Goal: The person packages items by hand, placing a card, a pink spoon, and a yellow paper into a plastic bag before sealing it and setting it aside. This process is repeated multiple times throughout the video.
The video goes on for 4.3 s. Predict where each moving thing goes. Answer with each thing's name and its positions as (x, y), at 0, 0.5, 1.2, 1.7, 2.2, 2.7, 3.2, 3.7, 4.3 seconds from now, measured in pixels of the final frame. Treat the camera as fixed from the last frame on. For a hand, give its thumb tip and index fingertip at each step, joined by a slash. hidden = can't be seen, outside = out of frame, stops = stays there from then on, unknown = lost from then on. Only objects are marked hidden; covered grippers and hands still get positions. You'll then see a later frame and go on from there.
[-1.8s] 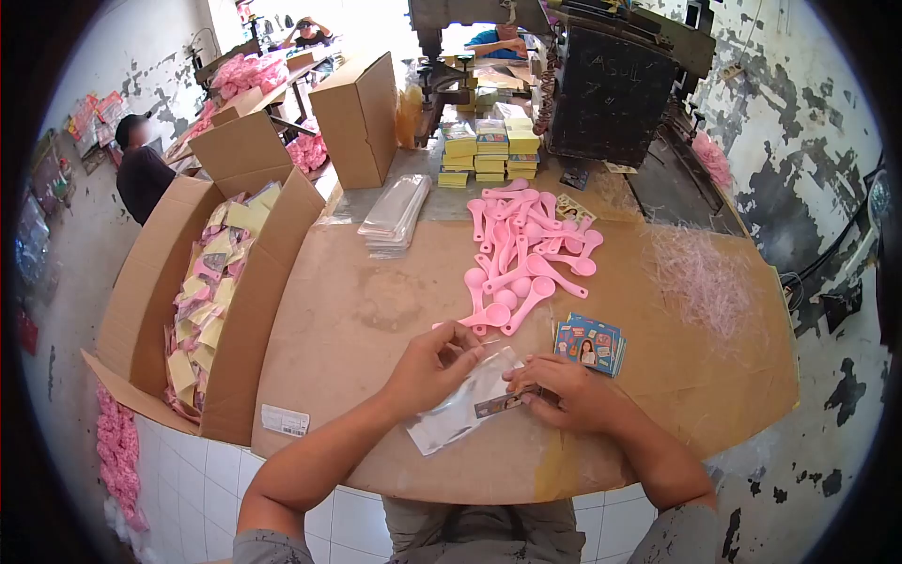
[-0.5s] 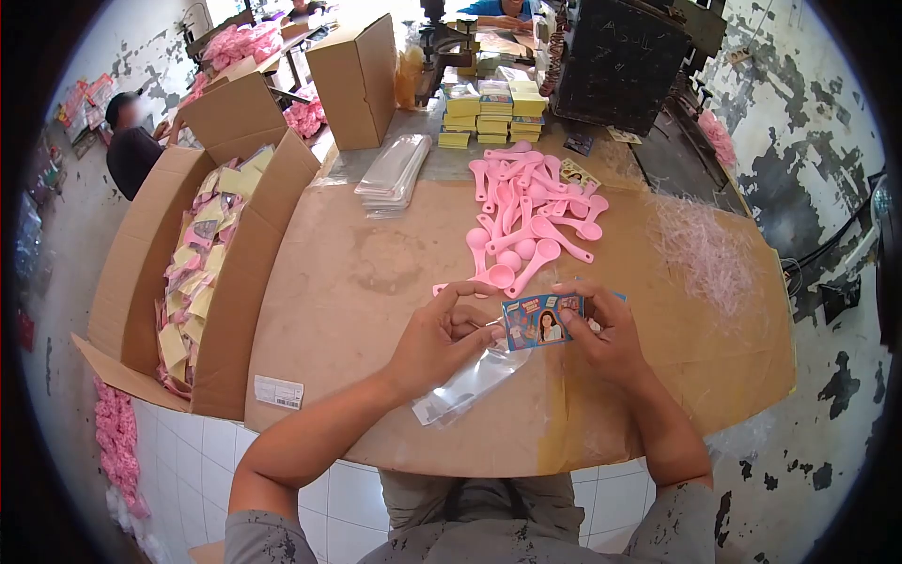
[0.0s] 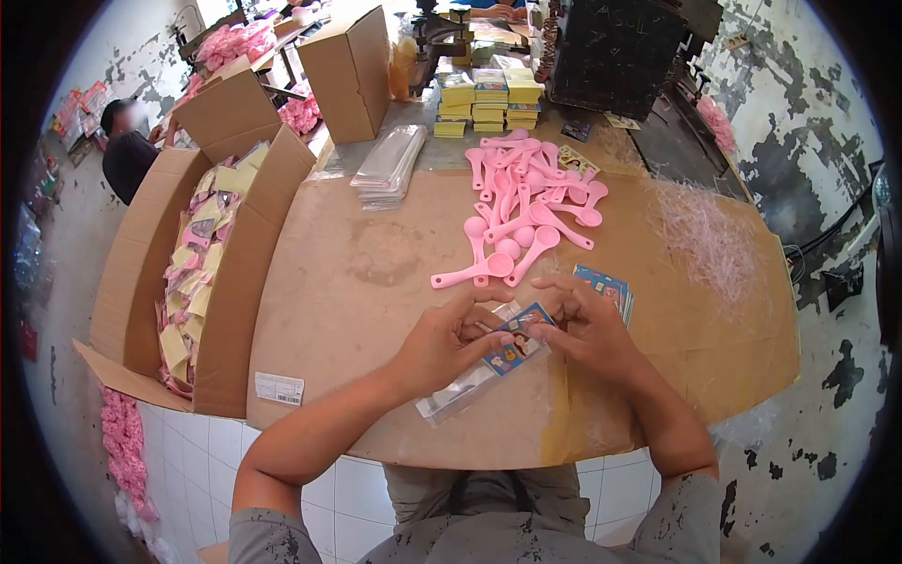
clear plastic bag: (476, 369) (487, 356) (478, 356) (492, 363) (509, 382) (499, 360) (486, 371) (497, 367) (490, 351)
blue picture card with yellow back: (517, 338) (490, 353) (482, 347) (502, 358) (515, 388) (501, 365) (489, 377) (497, 370) (489, 354)
pink plastic spoon: (560, 226) (560, 226) (552, 290) (519, 334) (499, 374) (508, 337) (474, 399) (496, 396) (493, 375)
left hand: (506, 342)/(507, 295) (501, 337)/(509, 298) (496, 327)/(504, 297) (506, 344)/(517, 319) (502, 353)/(526, 319) (499, 345)/(519, 313) (494, 340)/(492, 288) (502, 335)/(504, 288) (490, 308)/(498, 276)
right hand: (539, 324)/(537, 299) (568, 254)/(565, 243) (569, 283)/(568, 273) (533, 303)/(523, 269) (529, 358)/(520, 356) (517, 327)/(516, 311) (508, 313)/(506, 290) (603, 246)/(608, 244) (651, 267)/(655, 227)

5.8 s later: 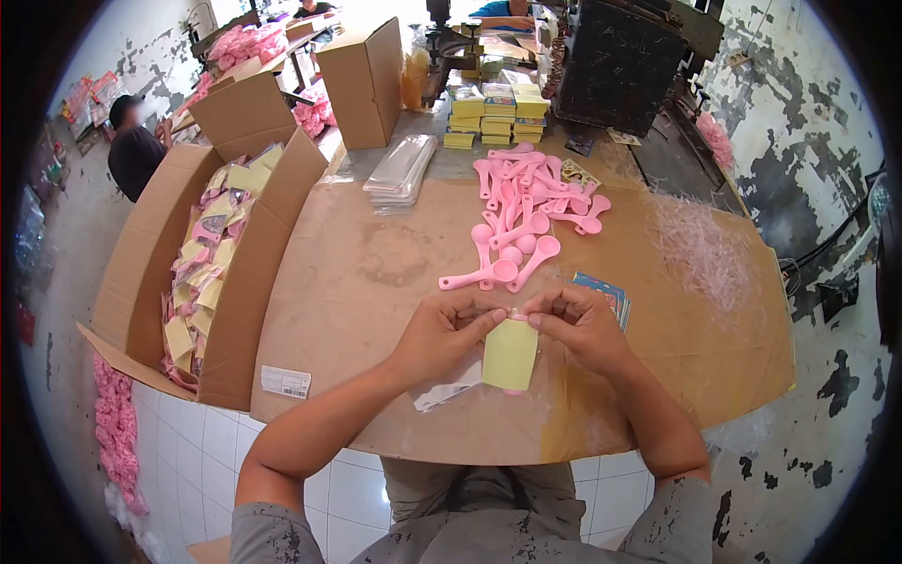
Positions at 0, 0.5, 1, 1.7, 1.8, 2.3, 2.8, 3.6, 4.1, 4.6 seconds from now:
clear plastic bag: (510, 351) (513, 343) (515, 346) (513, 341) (516, 338) (478, 263) hidden hidden hidden hidden
blue picture card with yellow back: (510, 354) (513, 343) (515, 346) (513, 341) (516, 338) (478, 266) hidden hidden hidden hidden
pink plastic spoon: (512, 367) (517, 350) (518, 351) (517, 346) (521, 342) hidden hidden hidden hidden hidden
clear plastic bag: (445, 388) (445, 388) (445, 388) (445, 388) (445, 388) (445, 388) (473, 366) (479, 360) (481, 339) (487, 356)
blue picture card with yellow back: (600, 293) (600, 293) (600, 293) (600, 293) (600, 293) (600, 293) (591, 307) (555, 337) (541, 360) (564, 308)
left hand: (503, 319)/(511, 313) (494, 312)/(501, 298) (492, 314)/(501, 303) (493, 308)/(501, 287) (495, 306)/(500, 280) (441, 258)/(442, 245) (500, 345)/(500, 320) (490, 339)/(483, 325) (479, 292)/(474, 278) (500, 324)/(491, 288)
right hand: (532, 322)/(527, 312) (545, 313)/(536, 304) (548, 318)/(538, 311) (534, 335)/(521, 299) (535, 332)/(521, 297) (572, 292)/(563, 260) (612, 303)/(613, 289) (575, 331)/(569, 322) (546, 348)/(538, 337) (574, 298)/(572, 285)

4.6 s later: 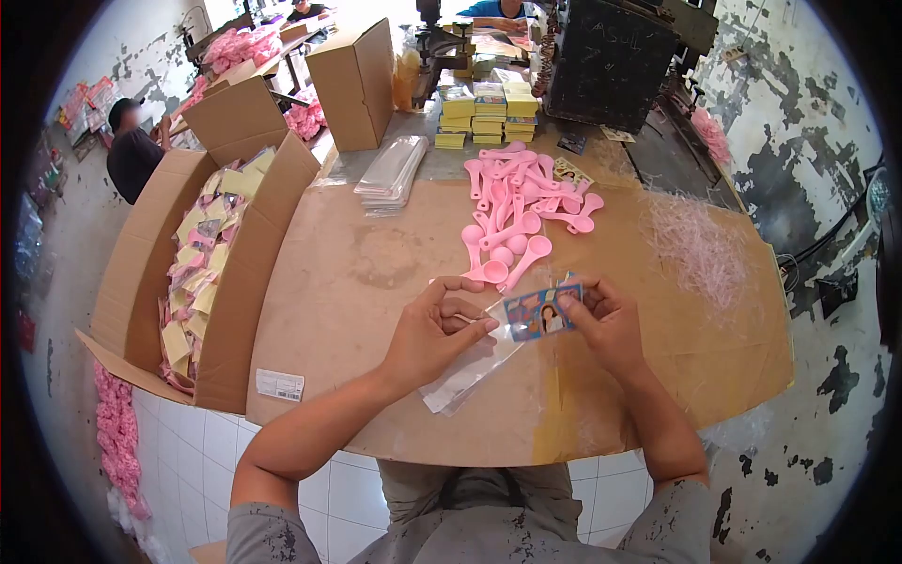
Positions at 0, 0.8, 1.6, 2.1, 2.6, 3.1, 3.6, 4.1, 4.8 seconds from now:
blue picture card with yellow back: (543, 313) (546, 309) (539, 326) (533, 341) (518, 340) (483, 355) (480, 357) (486, 364) (503, 352)
pink plastic spoon: (526, 262) (526, 262) (526, 262) (526, 262) (526, 262) (521, 260) (540, 283) (506, 326) (501, 347)
left hand: (488, 326)/(479, 290) (492, 333)/(485, 293) (491, 332)/(488, 293) (498, 351)/(500, 312) (501, 354)/(507, 316) (491, 332)/(494, 300) (492, 336)/(495, 304) (493, 332)/(499, 313) (497, 378)/(507, 314)
right hand: (564, 299)/(562, 286) (566, 300)/(569, 290) (559, 315)/(558, 303) (555, 327)/(552, 316) (539, 321)/(538, 311) (543, 288)/(532, 273) (540, 288)/(546, 239) (520, 313)/(528, 272) (537, 314)/(529, 299)

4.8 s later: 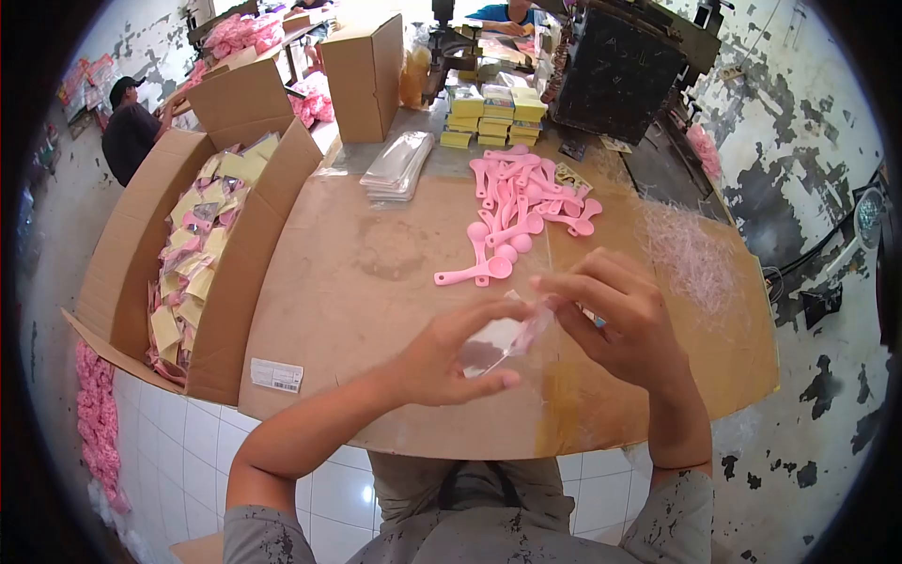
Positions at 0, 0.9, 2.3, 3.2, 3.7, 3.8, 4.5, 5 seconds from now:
clear plastic bag: (527, 331) (505, 366) (512, 351) (510, 347) (517, 335) (518, 336) (521, 339) (515, 321)
blue picture card with yellow back: (527, 338) (504, 380) (512, 359) (509, 355) (519, 339) (519, 340) (521, 340) (516, 320)
pink plastic spoon: (527, 333) (516, 340) hidden (510, 364) (516, 347) (517, 346) (518, 357) (518, 335)
left hand: (514, 366)/(527, 304) (505, 345)/(515, 302) (498, 317)/(514, 298) (497, 311)/(501, 286) (499, 313)/(505, 291) (498, 314)/(504, 298) (498, 319)/(509, 303) (493, 319)/(499, 299)
right hand: (559, 304)/(554, 288) (520, 313)/(524, 300) (715, 262)/(715, 246) (660, 259)/(664, 242) (536, 321)/(524, 297) (536, 316)/(526, 296) (546, 314)/(538, 306) (544, 314)/(535, 290)

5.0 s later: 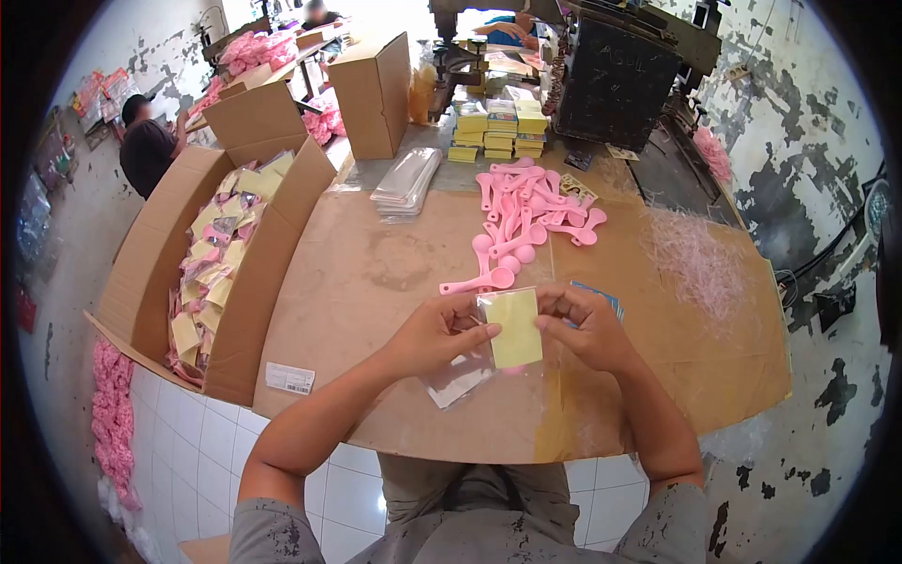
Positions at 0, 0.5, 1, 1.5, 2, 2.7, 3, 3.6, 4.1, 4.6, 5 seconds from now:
clear plastic bag: (459, 378) (459, 378) (482, 350) (469, 343) (479, 349) (477, 351) (479, 362) (483, 364) (485, 348) stops
blue picture card with yellow back: (598, 296) (586, 314) (589, 299) (526, 352) (558, 282) (550, 298) (541, 315) (520, 326) (486, 343) (483, 349) (475, 347)
pink plastic spoon: (572, 231) (572, 231) (572, 231) (572, 231) (572, 231) (572, 231) (572, 231) (572, 231) (572, 231) (565, 232) (557, 264)
left hand: (490, 326)/(497, 308) (473, 307)/(473, 288) (483, 335)/(479, 323) (470, 301)/(470, 279) (494, 328)/(492, 291) (498, 332)/(494, 291) (501, 348)/(505, 299) (503, 351)/(508, 309) (494, 330)/(500, 301) stops
right hand: (540, 322)/(531, 299) (602, 306)/(604, 290) (609, 295)/(609, 285) (537, 352)/(533, 339) (574, 280)/(573, 265) (567, 297)/(563, 281) (555, 308)/(546, 297) (532, 315)/(531, 298) (587, 306)/(592, 294) (573, 243)/(572, 230) (559, 272)/(554, 243)

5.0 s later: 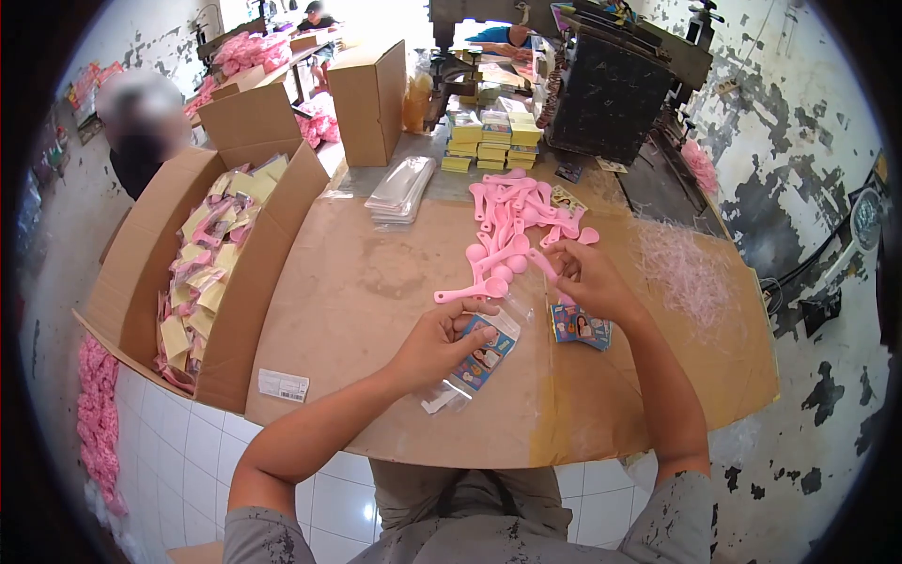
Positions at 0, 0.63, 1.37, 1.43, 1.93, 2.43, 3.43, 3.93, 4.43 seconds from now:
clear plastic bag: (479, 355) (477, 366) (480, 374) (480, 374) (507, 338) (489, 380) (493, 403) (492, 403) (486, 414)
blue picture card with yellow back: (482, 352) (483, 362) (484, 381) (485, 388) (510, 342) (488, 392) (489, 416) (488, 415) (483, 424)
pink plastic spoon: (551, 274) (518, 295) (475, 379) (472, 385) (503, 342) (497, 357) hidden hidden hidden
left hand: (490, 333)/(497, 313) (495, 342)/(505, 324) (498, 343)/(513, 328) (499, 348)/(515, 331) (501, 369)/(516, 320) (493, 346)/(504, 312) (502, 375)/(516, 336) (505, 378)/(517, 334) (503, 384)/(516, 349)
right hand: (553, 281)/(547, 253) (520, 301)/(523, 249) (527, 323)/(516, 306) (521, 331)/(510, 319) (528, 315)/(524, 304) (512, 321)/(506, 308) (521, 353)/(520, 341) (534, 350)/(542, 342) (517, 360)/(517, 345)

